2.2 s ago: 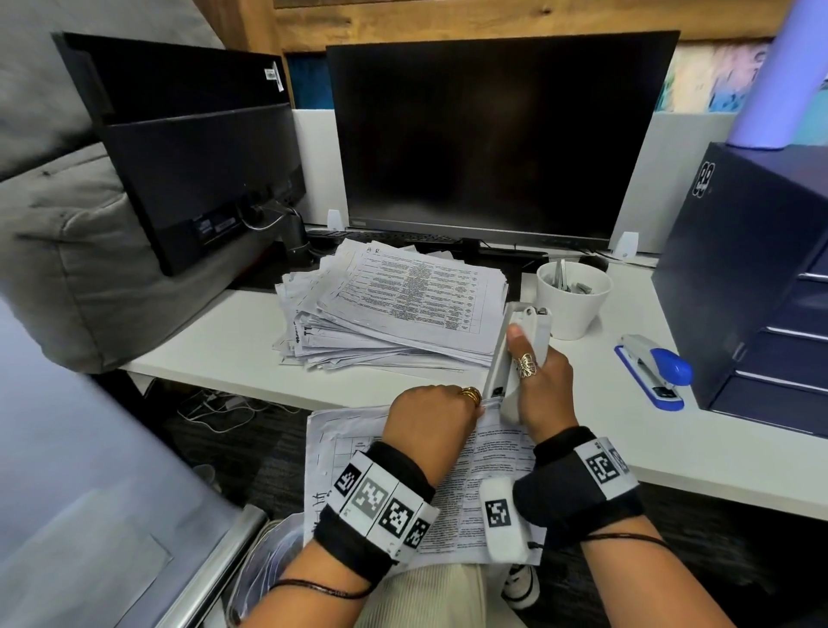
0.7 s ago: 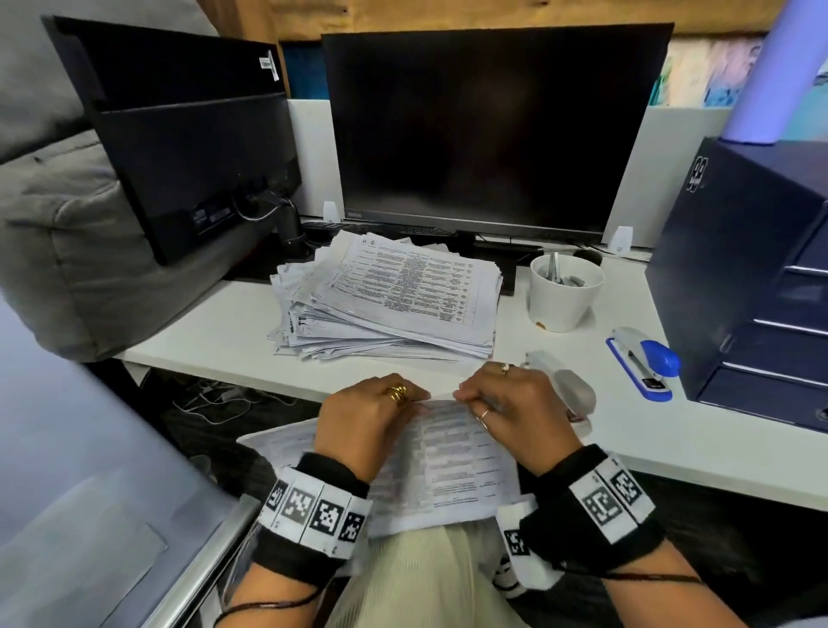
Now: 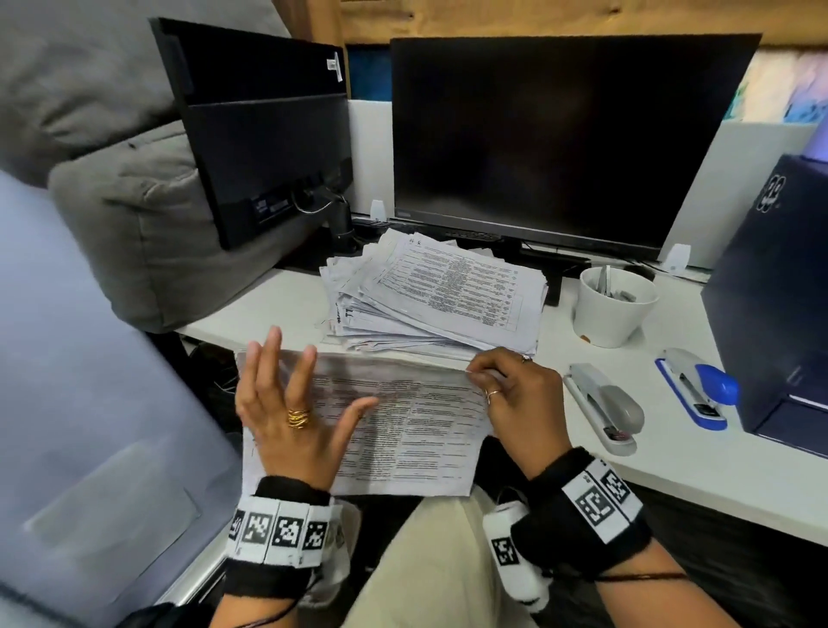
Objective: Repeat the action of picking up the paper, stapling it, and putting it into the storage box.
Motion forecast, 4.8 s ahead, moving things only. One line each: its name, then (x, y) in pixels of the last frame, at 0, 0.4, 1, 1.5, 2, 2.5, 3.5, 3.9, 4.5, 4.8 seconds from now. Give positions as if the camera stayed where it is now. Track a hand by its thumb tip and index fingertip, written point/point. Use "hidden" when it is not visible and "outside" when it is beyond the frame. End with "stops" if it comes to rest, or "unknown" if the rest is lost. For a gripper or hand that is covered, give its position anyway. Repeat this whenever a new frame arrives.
printed paper sheets: (375, 425) (327, 420) (273, 500) (300, 506) (288, 516) (291, 480) hidden hidden hidden hidden
printed paper sheets with table: (455, 287) (455, 287) (455, 287) (455, 287) (455, 287) (455, 287) (458, 316) (454, 303) (452, 334) (461, 371)
left hand: (380, 396)/(305, 340) (223, 422)/(219, 419) (230, 476)/(240, 450) (265, 507)/(263, 501) (280, 535)/(263, 514) (258, 404)/(253, 390) (382, 313)/(364, 310) (372, 278)/(372, 279) (351, 292)/(339, 280) (445, 292)/(427, 256)
right hand: (476, 373)/(466, 375) (424, 392)/(420, 388) (278, 432)/(261, 420) (301, 475)/(295, 471) (295, 513)/(281, 483) (277, 397)/(276, 391) (495, 370)/(480, 370) (458, 357)/(475, 366) (554, 315)/(542, 297) (533, 315)/(518, 303)

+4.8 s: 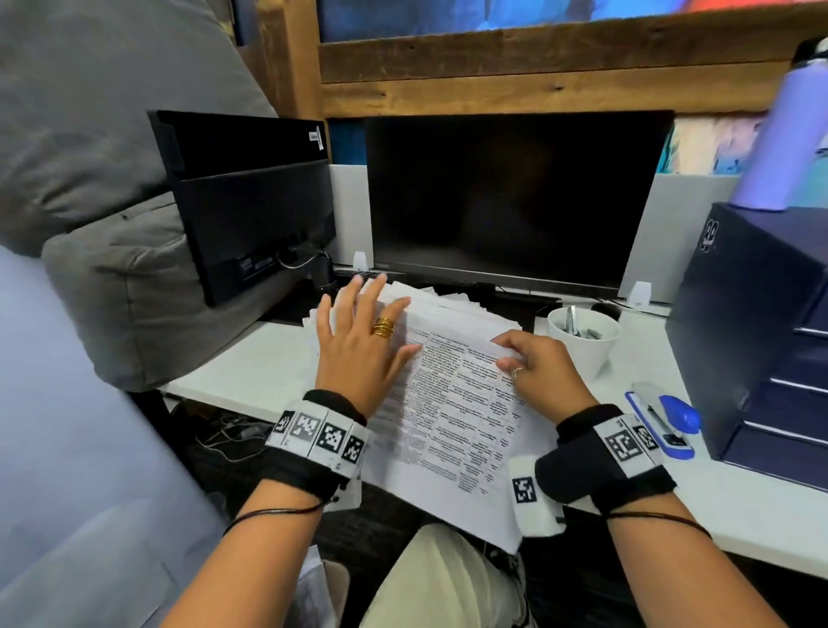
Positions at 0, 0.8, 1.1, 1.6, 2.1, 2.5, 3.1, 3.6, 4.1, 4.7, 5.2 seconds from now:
gray stapler: hidden (561, 389) (530, 335) (494, 382) (480, 386) (469, 383) (484, 385) (533, 368) (572, 415) (587, 429) (587, 429)
printed paper sheets with table: (442, 414) (444, 478) (443, 480) (448, 495) (439, 497) (437, 494) (440, 494) (445, 490) (456, 488) (440, 462) (416, 454)
left hand: (417, 341)/(400, 308) (422, 385)/(402, 399) (433, 401)/(405, 425) (446, 425)/(425, 440) (439, 427)/(421, 442) (435, 427)/(421, 443) (433, 424)/(425, 432) (429, 415)/(425, 417) (426, 421)/(420, 422) (412, 443)/(402, 458) (357, 449)/(287, 379)
right hand: (502, 358)/(487, 347) (546, 359)/(565, 375) (511, 312)/(513, 317) (484, 358)/(477, 353) (469, 354)/(460, 362) (455, 356)/(444, 369) (475, 356)/(463, 372) (527, 352)/(546, 344) (560, 389)/(575, 394) (477, 445)/(463, 444) (457, 420)/(441, 416)

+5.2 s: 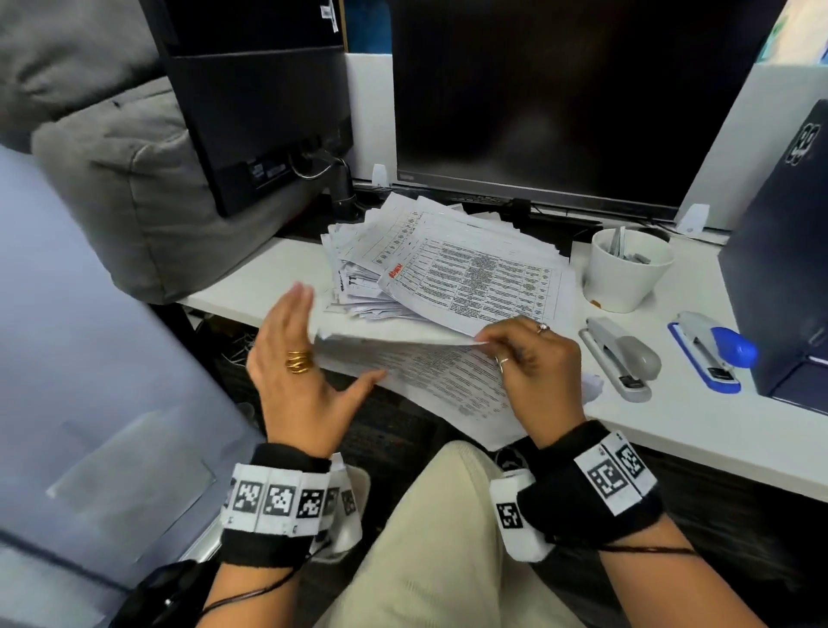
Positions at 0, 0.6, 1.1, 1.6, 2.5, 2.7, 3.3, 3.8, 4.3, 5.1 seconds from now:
gray stapler: (620, 357) (620, 357) (620, 357) (620, 357) (620, 357) (620, 357) (620, 357) (620, 357) (620, 357) (614, 269)
printed paper sheets with table: (440, 375) (293, 427) (311, 453) (310, 474) hidden hidden hidden hidden hidden hidden
printed sheets with red mark: (479, 282) (479, 282) (479, 282) (479, 282) (479, 282) (485, 281) (455, 305) (466, 341) (488, 393) (486, 417)
left hand: (387, 366)/(311, 289) (238, 415)/(229, 421) (284, 455)/(271, 465) (295, 485)/(286, 493) (367, 316)/(359, 297) (399, 283)/(382, 281) (355, 315)/(353, 308) (402, 312)/(363, 263) (495, 315)/(480, 316) (530, 343)/(507, 340)
right hand: (493, 341)/(477, 336) (332, 385)/(328, 380) (335, 436)/(330, 442) (321, 472)/(308, 424) (416, 320)/(415, 305) (479, 328)/(476, 311) (524, 303)/(548, 272) (569, 288)/(579, 270) (613, 296)/(615, 295) (596, 277)/(601, 253)

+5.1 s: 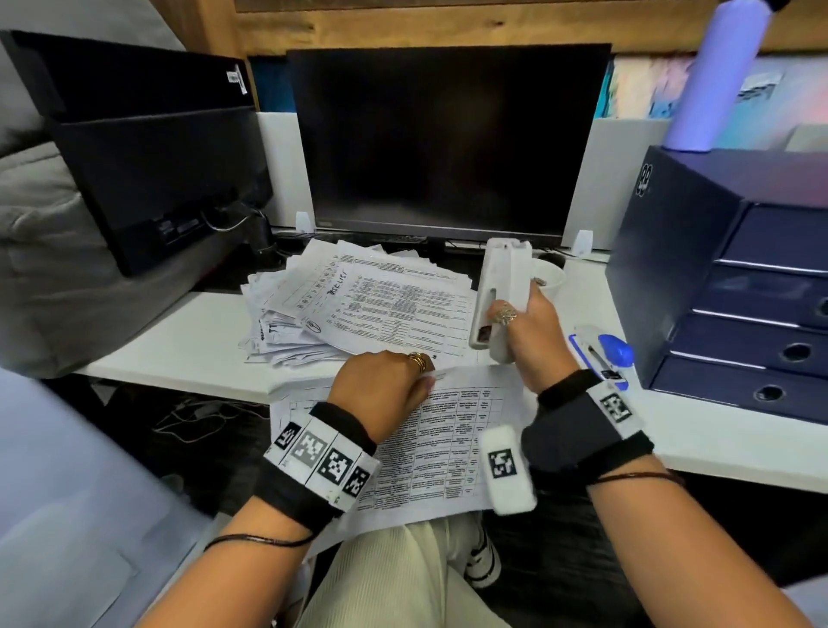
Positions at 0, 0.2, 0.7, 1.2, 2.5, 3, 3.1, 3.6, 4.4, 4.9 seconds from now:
gray stapler: (502, 295) (487, 335) (474, 357) (482, 358) (526, 365) (535, 366) stops
printed sheets with red mark: (420, 447) (418, 462) (419, 472) (433, 466) (419, 465) (384, 405) (379, 401) (384, 416) (216, 456) (250, 531)
left hand: (438, 370)/(420, 369) (442, 385)/(425, 385) (441, 407)/(418, 412) (441, 405)/(423, 404) (431, 405)/(426, 384) (370, 364)/(364, 363) (363, 372)/(369, 364) (373, 374)/(364, 370) (164, 457)/(135, 483) (199, 538)/(201, 530)
right hand: (488, 304)/(490, 282) (469, 316)/(471, 305) (458, 336)/(452, 332) (472, 331)/(459, 331) (520, 362)/(541, 360) (427, 382)/(422, 367) (432, 386)/(417, 377) (441, 378)/(422, 377) (294, 463)/(288, 450) (277, 502)/(276, 505)

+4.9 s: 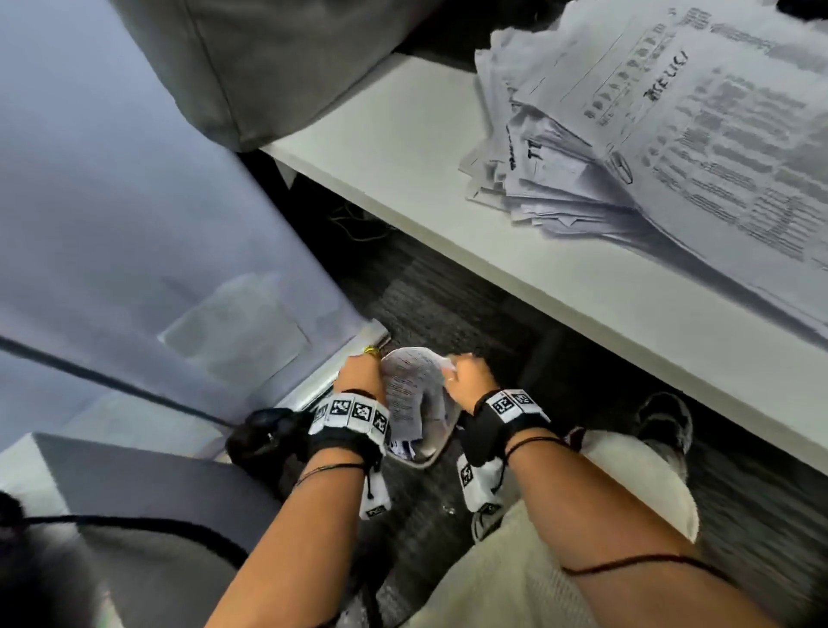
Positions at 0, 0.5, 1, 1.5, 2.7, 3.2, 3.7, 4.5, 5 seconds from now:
printed sheets with red mark: (414, 386) (410, 379) (414, 408) hidden hidden hidden hidden hidden hidden
printed sheets with handwritten title: (731, 162) (731, 162) (731, 162) (731, 162) (736, 167) (668, 254) (685, 367) (718, 410) (680, 445)
left hand: (367, 375)/(369, 364) (385, 386)/(380, 387) (379, 383)/(360, 356) (473, 229)/(477, 195) (617, 180)/(590, 138) (524, 255)/(505, 217) (820, 264)/(766, 229) outside outside
right hand: (447, 370)/(443, 368) (439, 382)/(412, 342) (407, 371)/(403, 348) (519, 278)/(514, 251) (774, 310)/(761, 269) outside outside outside outside

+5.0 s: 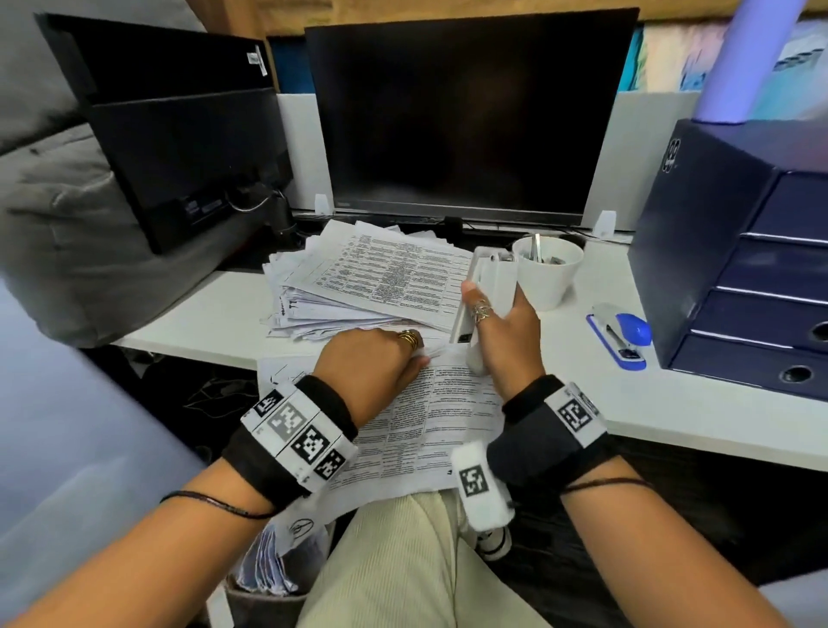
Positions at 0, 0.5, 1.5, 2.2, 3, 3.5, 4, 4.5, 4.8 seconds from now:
gray stapler: (486, 304) (457, 331) (446, 331) (448, 336) (518, 346) (518, 349) stops
printed sheets with handwritten title: (408, 427) (401, 446) (406, 457) (403, 456) (419, 433) (403, 380) (419, 356) (374, 359) (276, 403)
left hand: (434, 350)/(413, 346) (423, 370)/(392, 378) (418, 382)/(399, 376) (419, 380)/(402, 376) (394, 372)/(397, 361) (357, 338)/(362, 325) (356, 336)/(355, 328) (261, 356)/(235, 369) (199, 381)/(172, 388)
right hand: (467, 281)/(477, 268) (440, 292)/(435, 303) (440, 297)/(430, 307) (437, 297)/(430, 312) (517, 319)/(540, 333) (408, 338)/(409, 325) (418, 319)/(428, 334) (412, 336)/(405, 328) (291, 401)/(280, 370)

